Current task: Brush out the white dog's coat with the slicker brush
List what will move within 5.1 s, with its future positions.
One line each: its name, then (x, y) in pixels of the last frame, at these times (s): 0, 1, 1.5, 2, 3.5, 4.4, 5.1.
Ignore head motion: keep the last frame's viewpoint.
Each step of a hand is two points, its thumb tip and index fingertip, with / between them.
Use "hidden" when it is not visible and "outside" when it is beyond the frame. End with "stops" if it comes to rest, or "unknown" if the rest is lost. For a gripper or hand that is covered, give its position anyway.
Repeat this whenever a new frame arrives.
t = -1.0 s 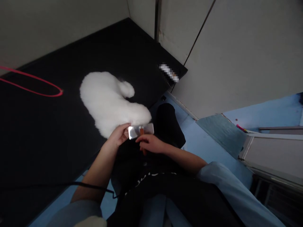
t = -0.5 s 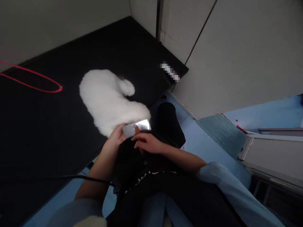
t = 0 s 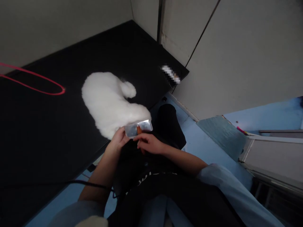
slicker brush with wooden handle: (139, 130) (139, 128) (136, 131) (138, 130) (105, 116) (83, 95) (124, 95)
small white dog: (112, 107) (111, 108) (111, 108) (111, 108) (118, 112) (118, 112) (113, 108)
left hand: (130, 126)/(132, 125) (128, 125)/(128, 121) (129, 126)/(129, 125) (129, 127)/(129, 125) (142, 137)/(139, 134) (141, 137)/(140, 134) unknown
right hand: (136, 148)/(132, 146) (141, 122)/(144, 124) (142, 130)/(145, 131) (145, 130)/(147, 130) (104, 117)/(105, 115) (94, 108)/(96, 108) (127, 94)/(130, 94)

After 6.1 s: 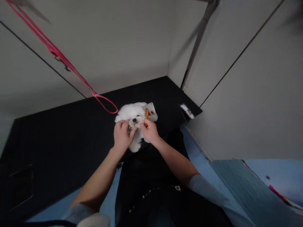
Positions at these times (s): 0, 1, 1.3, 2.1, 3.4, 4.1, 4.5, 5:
slicker brush with wooden handle: (150, 113) (137, 137) (136, 126) (134, 119) (142, 130) (146, 126) (144, 129) (142, 136)
small white dog: (133, 122) (136, 122) (136, 120) (135, 116) (144, 119) (147, 115) stops
left hand: (135, 129)/(129, 128) (127, 112)/(129, 113) (127, 111)/(129, 112) (128, 108)/(130, 110) (149, 103)/(146, 107) (148, 100)/(143, 103) (143, 101)/(139, 105) (142, 104)/(141, 109)
right hand: (140, 123)/(142, 127) (133, 142)/(135, 145) (133, 134)/(135, 136) (129, 132)/(131, 133) (135, 138)/(137, 141) (139, 137)/(141, 139) (138, 139)/(140, 142) (136, 141)/(140, 145)

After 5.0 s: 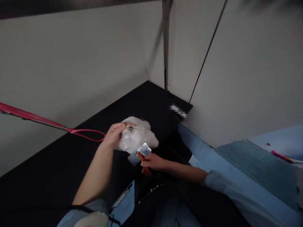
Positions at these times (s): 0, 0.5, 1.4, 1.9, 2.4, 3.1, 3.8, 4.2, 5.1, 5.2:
slicker brush with wooden handle: (141, 155) (134, 144) (139, 152) (126, 143) (131, 142) (131, 139) (133, 138) (138, 146) (133, 153) (134, 142)
small white dog: (137, 134) (137, 131) (130, 133) (130, 130) (130, 132) (131, 131) (130, 129) (131, 130) stops
left hand: (128, 125)/(130, 129) (127, 127)/(130, 129) (101, 125)/(107, 130) (105, 125)/(107, 133) (103, 123)/(104, 131) (108, 119)/(105, 127) (112, 112)/(107, 122) (115, 111)/(110, 122) (113, 113)/(111, 119) (114, 114)/(113, 118)
right hand: (135, 162)/(141, 165) (134, 158)/(138, 159) (136, 158)/(140, 160) (132, 154)/(134, 156) (135, 153)/(137, 155) (135, 153)/(137, 155) (135, 150)/(137, 152) (139, 155)/(141, 157) (133, 159)/(135, 162) (132, 156)/(134, 158)

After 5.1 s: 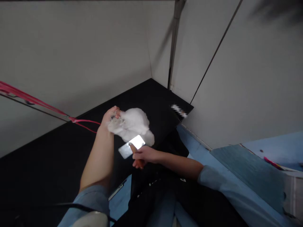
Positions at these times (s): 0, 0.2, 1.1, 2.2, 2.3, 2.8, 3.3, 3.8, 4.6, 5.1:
slicker brush with wooden handle: (133, 148) (134, 137) (130, 134) (133, 156) (129, 149) (124, 164) (128, 162) (142, 156) (139, 145) (133, 150)
left hand: (116, 107)/(114, 112) (117, 107)/(116, 112) (121, 112)/(117, 119) (116, 133)/(108, 138) (117, 133)/(110, 138) (111, 131)/(119, 131) (112, 132)/(121, 133) (110, 135)/(113, 141) (111, 137)/(113, 139) (113, 137)/(114, 131)
right hand: (132, 154)/(134, 156) (132, 151)/(134, 153) (129, 151)/(131, 153) (133, 158)/(136, 163) (130, 158)/(132, 161) (125, 164)/(128, 169) (124, 166)/(127, 170) (140, 183)/(140, 169) (149, 148)/(150, 148) (143, 150)/(144, 150)

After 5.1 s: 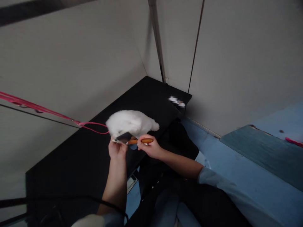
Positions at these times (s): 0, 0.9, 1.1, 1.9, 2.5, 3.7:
slicker brush with wooden handle: (130, 141) (133, 142) (146, 129) (147, 138) (148, 159) (146, 147)
left hand: (116, 134)/(115, 128) (120, 133)/(120, 130) (119, 134)/(120, 130) (117, 135)/(120, 143) (131, 132)/(133, 141) (134, 134)/(136, 138)
right hand: (139, 140)/(142, 141) (143, 138)/(144, 139) (147, 136)/(149, 136) (148, 140)/(150, 142) (152, 164)/(155, 168) (143, 160)/(144, 158)

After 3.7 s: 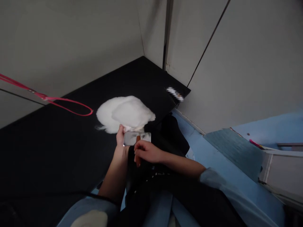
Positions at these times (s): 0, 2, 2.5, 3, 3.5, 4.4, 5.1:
slicker brush with wooden handle: (138, 139) (131, 141) (153, 108) stops
metal grooming comb: hidden hidden hidden (153, 92) (130, 136) (131, 150) (183, 115)
left hand: (122, 123)/(125, 128) (117, 122)/(124, 120) (114, 126)/(115, 121) (115, 125)/(117, 122) (116, 124)/(119, 122) (119, 125)/(119, 125) (112, 123)/(113, 122)
right hand: (133, 154)/(135, 151) (129, 162)/(128, 161) (162, 105)/(162, 105) (159, 104)/(158, 105) (145, 138)/(141, 138) (144, 151)/(140, 153) (176, 119)/(178, 123)

